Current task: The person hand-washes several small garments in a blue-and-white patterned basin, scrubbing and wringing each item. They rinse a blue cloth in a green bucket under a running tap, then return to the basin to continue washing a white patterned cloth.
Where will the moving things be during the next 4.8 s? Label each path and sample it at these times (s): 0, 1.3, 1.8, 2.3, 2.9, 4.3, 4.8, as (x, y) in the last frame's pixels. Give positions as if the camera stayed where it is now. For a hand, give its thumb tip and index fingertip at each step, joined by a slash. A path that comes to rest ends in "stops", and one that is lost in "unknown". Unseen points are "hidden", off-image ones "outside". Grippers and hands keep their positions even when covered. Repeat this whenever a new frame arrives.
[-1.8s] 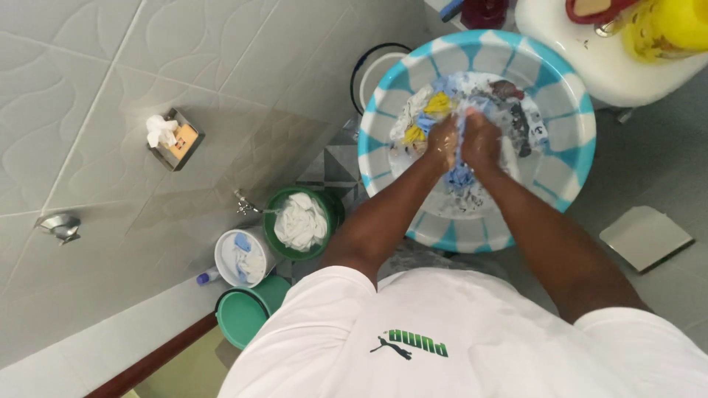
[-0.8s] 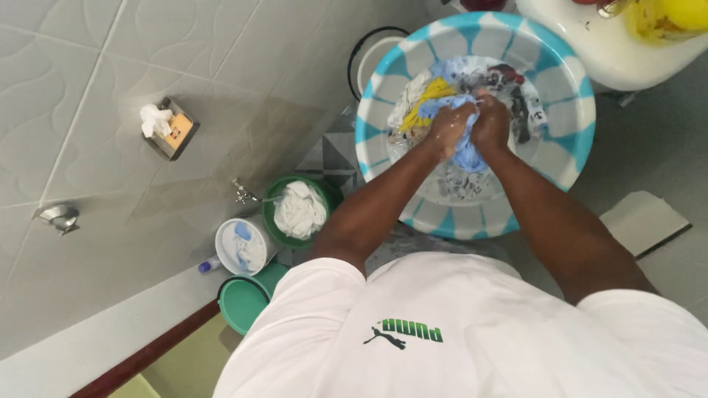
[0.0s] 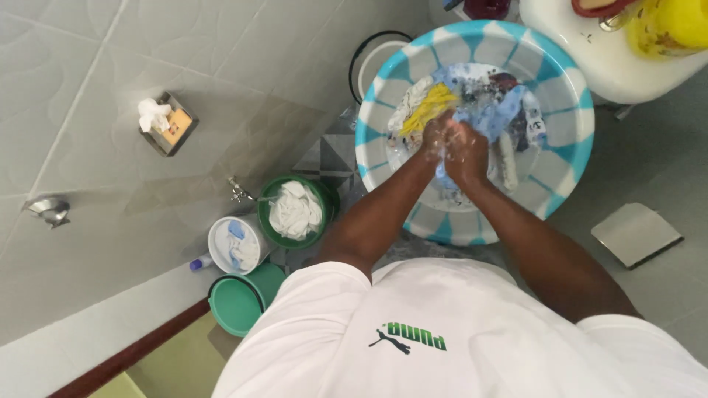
light blue spotted cloth: (478, 127) (468, 150) (453, 159) (468, 145) (461, 111) (447, 121) (469, 106)
left hand: (467, 109)/(476, 113) (470, 101)/(477, 106) (447, 113)/(458, 117) (473, 112)/(475, 120) (433, 134)/(411, 98) (442, 119)/(430, 118) (447, 98)/(454, 99)
right hand: (461, 126)/(461, 123) (472, 111)/(485, 94) (443, 150)/(447, 145) (477, 104)/(468, 121) (475, 114)/(507, 91) (455, 128)/(460, 122) (468, 117)/(472, 68)

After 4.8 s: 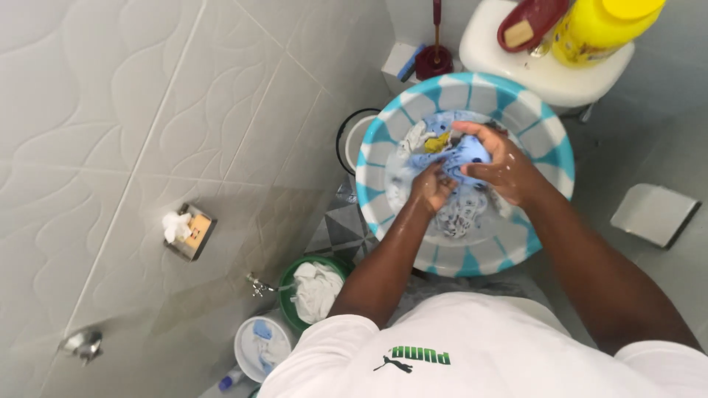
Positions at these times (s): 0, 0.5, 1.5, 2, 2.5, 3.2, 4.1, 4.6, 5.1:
light blue spotted cloth: (462, 161) (460, 163) (445, 158) (462, 170) (456, 177) (463, 172) (467, 201) (471, 200) (452, 169)
left hand: (441, 158)/(447, 157) (406, 151)/(406, 151) (467, 142)/(477, 147) (465, 172)/(472, 178) (446, 158)/(456, 160) (457, 169)/(458, 167) (464, 177)/(472, 179) (472, 187)/(475, 185) (420, 169)/(412, 175)
right hand: (462, 172)/(453, 131) (492, 169)/(492, 155) (476, 148)/(480, 156) (471, 154)/(461, 154) (452, 154)/(457, 159) (473, 145)/(472, 145) unknown

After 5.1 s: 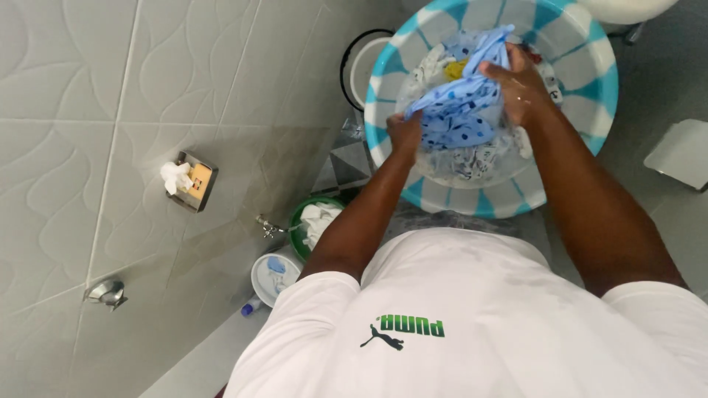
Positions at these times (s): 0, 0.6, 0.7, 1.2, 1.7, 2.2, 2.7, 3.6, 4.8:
light blue spotted cloth: (462, 105) (440, 98) (435, 101) (449, 95) (450, 105) (457, 120) (479, 97) (468, 112) (467, 89)
left hand: (426, 108)/(419, 115) (460, 76)/(468, 90) (468, 83)/(474, 91) (458, 98)/(467, 103) (471, 75)/(474, 78) (465, 82)/(474, 86) (481, 83)/(485, 86) (469, 64)/(475, 82) (437, 60)/(446, 54)
right hand: (482, 72)/(494, 52) (473, 83)/(475, 94) (484, 70)/(485, 83) (472, 87)/(478, 75) (486, 77)/(481, 86) (452, 116)/(459, 107) (490, 72)/(493, 62) (488, 72)/(491, 81) (480, 87)/(496, 71)

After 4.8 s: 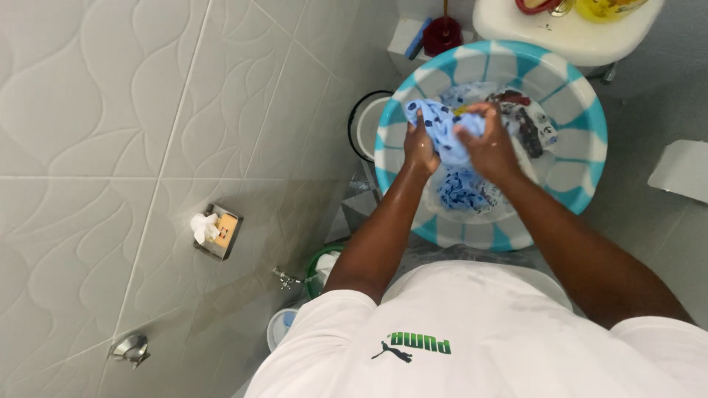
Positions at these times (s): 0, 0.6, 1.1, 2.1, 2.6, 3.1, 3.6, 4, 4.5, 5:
light blue spotted cloth: (448, 135) (462, 181) (470, 145) (448, 144) (455, 153) (476, 135) (468, 161) (457, 144) (462, 139) (469, 154)
left hand: (420, 113)/(427, 107) (451, 119)/(466, 121) (452, 119)/(463, 119) (458, 136)/(458, 133) (447, 147)/(452, 139) (429, 116)/(468, 119) (450, 146)/(471, 140) (463, 189)/(463, 168) (471, 175)/(446, 142) (451, 167)/(477, 172)
right hand: (458, 132)/(471, 118) (471, 105)/(476, 108) (464, 130)/(477, 94) (456, 173)/(488, 99) (458, 143)/(466, 126) (469, 149)/(470, 129) (497, 124)/(453, 124) (452, 136)/(446, 120) (461, 111)/(461, 110) (502, 121)/(454, 92)

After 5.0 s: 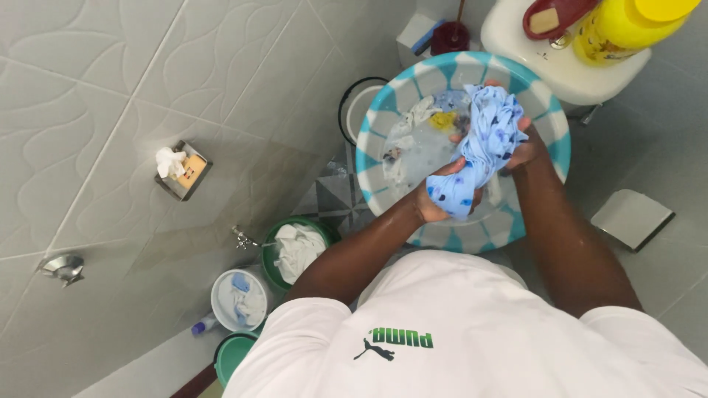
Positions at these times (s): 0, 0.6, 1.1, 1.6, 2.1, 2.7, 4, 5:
light blue spotted cloth: (480, 149) (460, 140) (479, 145) (467, 147) (459, 130) (479, 157) (454, 139) (328, 242)
left hand: (459, 159)/(482, 169) (473, 167)/(459, 154) (460, 158)/(490, 173) (475, 161)/(478, 162) (473, 148)/(458, 142) (438, 143)/(491, 168) (452, 172)/(432, 151) (341, 253)/(353, 248)
right hand: (522, 121)/(481, 87) (453, 126)/(466, 107) (538, 101)/(477, 80) (457, 138)/(465, 117) (445, 122)/(470, 98) (547, 129)/(493, 100) (457, 126)/(464, 115) (303, 264)/(295, 261)

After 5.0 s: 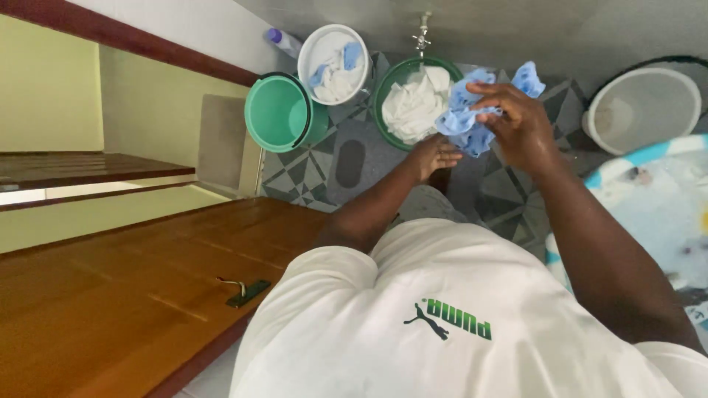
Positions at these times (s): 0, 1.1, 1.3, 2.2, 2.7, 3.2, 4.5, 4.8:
light blue spotted cloth: (473, 113) (396, 79) (381, 63) (394, 66) (394, 97) (392, 77) (396, 80) hidden
left hand: (444, 128)/(451, 135) (392, 90)/(385, 80) (376, 85)/(375, 76) (371, 115)/(383, 82) (379, 114)/(384, 91) (386, 112)/(384, 73) (387, 111)/(384, 93) (379, 71)/(376, 57)
right hand: (481, 112)/(481, 101) (423, 13)/(417, 12) (433, 6)/(422, 3) (387, 114)/(393, 73) (399, 109)/(410, 94) (400, 74)/(403, 61) (400, 113)/(399, 95) (394, 57)/(395, 41)

